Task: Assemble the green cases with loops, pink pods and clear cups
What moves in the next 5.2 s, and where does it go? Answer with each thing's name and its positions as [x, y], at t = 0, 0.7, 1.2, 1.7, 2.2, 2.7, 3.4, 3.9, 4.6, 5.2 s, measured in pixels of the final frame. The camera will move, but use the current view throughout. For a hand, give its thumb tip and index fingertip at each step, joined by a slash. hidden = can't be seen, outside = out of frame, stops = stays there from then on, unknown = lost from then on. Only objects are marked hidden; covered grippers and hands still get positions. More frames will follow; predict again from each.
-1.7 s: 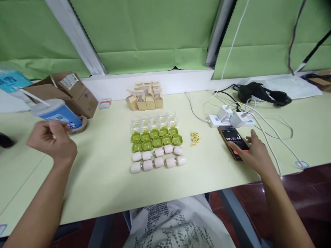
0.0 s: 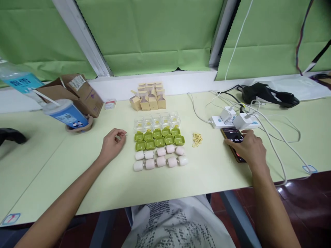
green plastic case: [139, 136] [139, 136] [139, 136] [139, 136] [139, 136] [140, 139] [132, 123] [153, 139] [158, 146] [154, 142]
small yellow loop: hidden hidden hidden hidden hidden hidden [190, 121] [165, 137] [155, 141] [147, 145]
left hand: [125, 137]/[126, 135] [131, 115]/[133, 114] [134, 117]/[135, 113] [136, 118]/[134, 112] [134, 128]/[137, 124] [137, 139]/[139, 140] [125, 127]/[124, 126] [156, 146]/[155, 134] [164, 159]/[160, 142] [160, 153]/[149, 141]
right hand: [224, 137]/[240, 131] [173, 104]/[174, 103] [164, 110]/[164, 110] [165, 117]/[162, 114] [183, 127]/[183, 127] [194, 133]/[195, 135] [187, 119]/[193, 123] [167, 138]/[164, 135] [162, 150]/[160, 154] [166, 147]/[155, 151]

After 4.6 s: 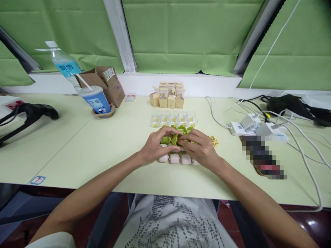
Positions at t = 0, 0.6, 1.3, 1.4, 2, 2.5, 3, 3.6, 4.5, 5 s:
green plastic case: [175, 139] [172, 135] [174, 138] [174, 138] [175, 137] [181, 137] [184, 139] [181, 140] [166, 124] [166, 124]
small yellow loop: [175, 132] [166, 134] hidden hidden hidden hidden [177, 135] [175, 134] [161, 121] [161, 121]
left hand: [181, 152]/[179, 134] [179, 144]/[169, 132] [181, 149]/[170, 135] [182, 151]/[170, 136] [182, 147]/[171, 135] [182, 148]/[177, 136] [180, 136]/[177, 135] [180, 135]/[174, 137] [164, 119]/[159, 123] [164, 119]/[159, 123]
right hand: [180, 143]/[177, 147] [184, 140]/[174, 142] [180, 143]/[175, 145] [179, 143]/[176, 146] [180, 143]/[174, 146] [179, 139]/[174, 131] [180, 141]/[181, 134] [179, 141]/[179, 135] [254, 164]/[305, 162] unknown

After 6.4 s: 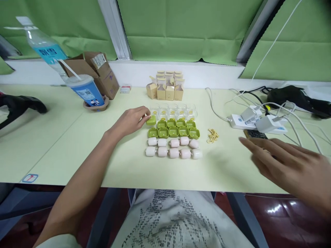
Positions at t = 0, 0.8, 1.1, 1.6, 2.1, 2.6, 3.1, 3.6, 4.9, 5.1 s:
green plastic case: [151, 121] [157, 110] [151, 121] [152, 123] [154, 123] [154, 123] [154, 123] [154, 123] hidden hidden
green plastic case: [153, 133] [153, 133] [153, 133] [153, 133] [153, 133] [153, 133] [153, 133] [153, 133] [153, 123] [157, 121]
small yellow loop: hidden [151, 108] hidden hidden hidden hidden [154, 118] [154, 118] hidden hidden
left hand: [150, 115]/[148, 118] [153, 107]/[149, 110] [149, 116]/[148, 118] [153, 118]/[152, 121] [154, 120]/[154, 118] [156, 121]/[155, 122] [149, 111]/[148, 106] [151, 108]/[150, 106] [151, 129]/[147, 127] [158, 127]/[150, 122]
right hand: [243, 147]/[231, 142] [157, 116]/[154, 103] [177, 93]/[177, 90] [182, 88]/[183, 87] [191, 86]/[194, 85] [222, 69]/[220, 67] [217, 74]/[215, 73] [219, 82]/[217, 83] [202, 127]/[204, 124] [200, 128]/[201, 129]

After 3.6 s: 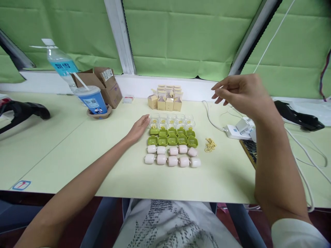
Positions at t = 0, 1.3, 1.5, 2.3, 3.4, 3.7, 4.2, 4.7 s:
green plastic case: [153, 141] [154, 131] [158, 129] [167, 138] [162, 140] [163, 141] [164, 139] [164, 130]
left hand: [152, 117]/[151, 115] [151, 136]/[148, 135] [158, 134]/[151, 130] [168, 148]/[164, 124] [163, 140]/[165, 124] [163, 141]/[165, 125] [165, 139]/[166, 126] [162, 131]/[162, 121]
right hand: [213, 96]/[212, 96] [200, 135]/[201, 133] [198, 136]/[199, 137] [169, 137]/[169, 146] [169, 144]/[168, 148] [166, 144]/[170, 148] [166, 139]/[169, 144] [164, 129]/[166, 118]

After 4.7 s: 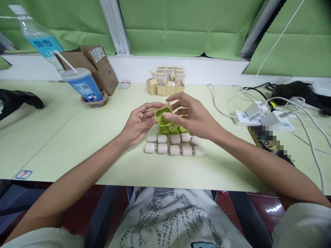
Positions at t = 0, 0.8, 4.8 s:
green plastic case: [164, 116] [166, 117] [155, 126]
left hand: [161, 117]/[161, 106] [166, 117]/[163, 116] [155, 120]/[152, 122]
right hand: [163, 115]/[166, 102] [162, 122]/[167, 112] unknown

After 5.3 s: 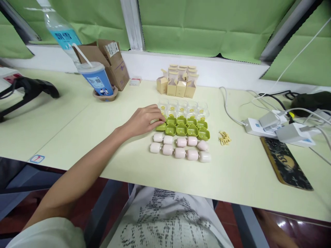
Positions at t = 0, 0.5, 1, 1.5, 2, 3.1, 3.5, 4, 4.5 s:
green plastic case: [171, 121] [171, 122] [171, 122] [171, 122] [159, 107] [178, 113] [187, 129] [192, 134] [189, 137]
green plastic case: [171, 130] [171, 130] [171, 130] [171, 130] [152, 116] [146, 128] [143, 132] stops
small yellow loop: hidden hidden hidden hidden [222, 134] [224, 121] [198, 130] [201, 131] [190, 138]
left hand: [164, 122]/[163, 124] [172, 125]/[172, 123] [173, 124]/[173, 122] [171, 124]/[174, 123] [157, 108]/[155, 105] [179, 116]/[190, 108] [187, 133]/[194, 130] [190, 142]/[189, 140] [188, 143]/[195, 130]

